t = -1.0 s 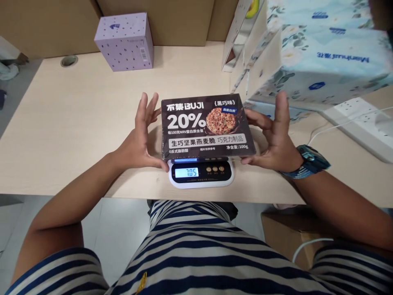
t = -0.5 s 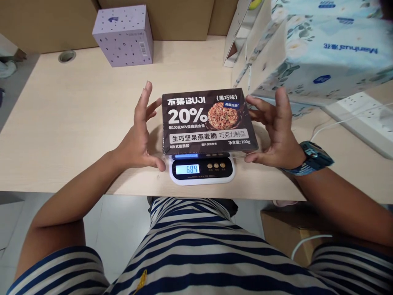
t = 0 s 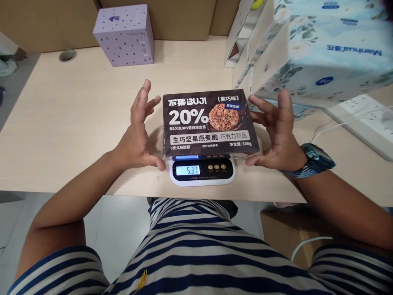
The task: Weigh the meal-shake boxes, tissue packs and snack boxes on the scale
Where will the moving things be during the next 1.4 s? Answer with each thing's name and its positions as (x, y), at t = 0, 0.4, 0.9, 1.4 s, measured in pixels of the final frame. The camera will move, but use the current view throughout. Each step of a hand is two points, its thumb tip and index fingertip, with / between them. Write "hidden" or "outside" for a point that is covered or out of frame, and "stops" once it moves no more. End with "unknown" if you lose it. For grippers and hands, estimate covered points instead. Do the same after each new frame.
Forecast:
left hand: (157, 175)/(144, 92) (155, 173)/(145, 94) (160, 184)/(152, 99) (159, 176)/(157, 95)
right hand: (239, 173)/(284, 95) (240, 175)/(278, 98) (238, 174)/(273, 99) (240, 172)/(271, 98)

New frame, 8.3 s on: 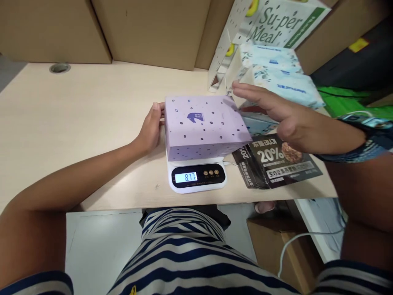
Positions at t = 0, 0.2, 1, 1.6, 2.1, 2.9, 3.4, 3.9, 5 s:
purple dotted box: hidden (204, 127) (205, 122) (205, 122) (200, 121) (195, 108) (194, 110) (189, 113) (194, 117)
right hand: (271, 135)/(232, 92) (323, 108)/(247, 103) (254, 161)/(248, 118) (254, 152)/(236, 135) (251, 151)/(234, 133) (245, 143)/(223, 129) (246, 141)/(225, 129) (240, 135)/(225, 134) (242, 130)/(234, 129)

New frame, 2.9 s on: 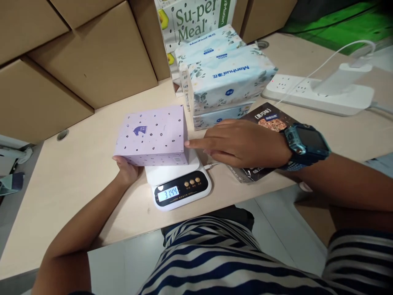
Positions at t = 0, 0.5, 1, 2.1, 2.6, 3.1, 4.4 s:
purple dotted box: (152, 136) (152, 137) (153, 140) (157, 142) (122, 118) (153, 130) (263, 108)
left hand: (103, 162)/(131, 124) (110, 154)/(134, 125) unknown
right hand: (208, 150)/(182, 144) (207, 149)/(182, 145) (198, 145)/(189, 147) (196, 141)/(192, 141) (202, 141)/(198, 139) (196, 159)/(184, 134) unknown

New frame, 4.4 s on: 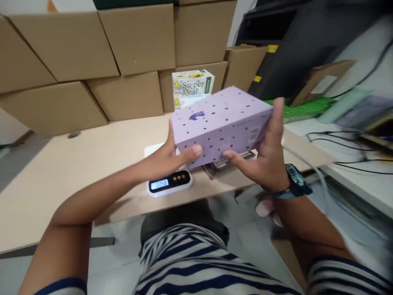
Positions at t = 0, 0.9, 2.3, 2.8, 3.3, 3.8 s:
purple dotted box: (221, 127) (239, 140) (239, 141) (239, 141) (238, 132) (170, 156)
right hand: (220, 161)/(272, 101) (235, 157)/(255, 140) (229, 93)/(235, 111) (246, 97)/(248, 113) (280, 115)/(245, 119) (177, 159)/(174, 139)

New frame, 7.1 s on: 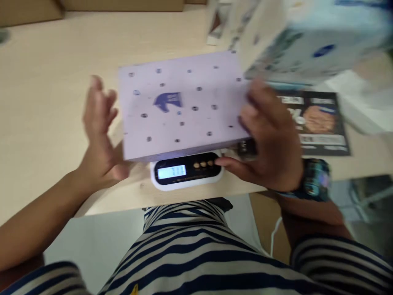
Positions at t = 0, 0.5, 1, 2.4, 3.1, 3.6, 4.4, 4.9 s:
dark brown BUJI snack box: (301, 125) (301, 125) (301, 125) (301, 125) (301, 125) (301, 125) (275, 109) (183, 112)
purple dotted box: (184, 107) (171, 107) (182, 106) (93, 60) (76, 28) (66, 8) stops
right hand: (209, 167)/(219, 111) (219, 165)/(230, 108) (214, 165)/(219, 112) (116, 83)/(87, 19) unknown

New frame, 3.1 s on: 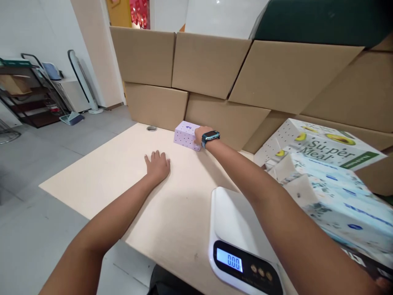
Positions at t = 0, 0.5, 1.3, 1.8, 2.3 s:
dark brown BUJI snack box: (365, 266) (365, 266) (357, 249) (261, 208) (265, 212)
purple dotted box: (197, 137) (195, 130) stops
left hand: (171, 162)/(165, 155) (181, 154)/(176, 143) (312, 243)/(307, 244) (223, 197)/(232, 184) (222, 216)/(234, 194)

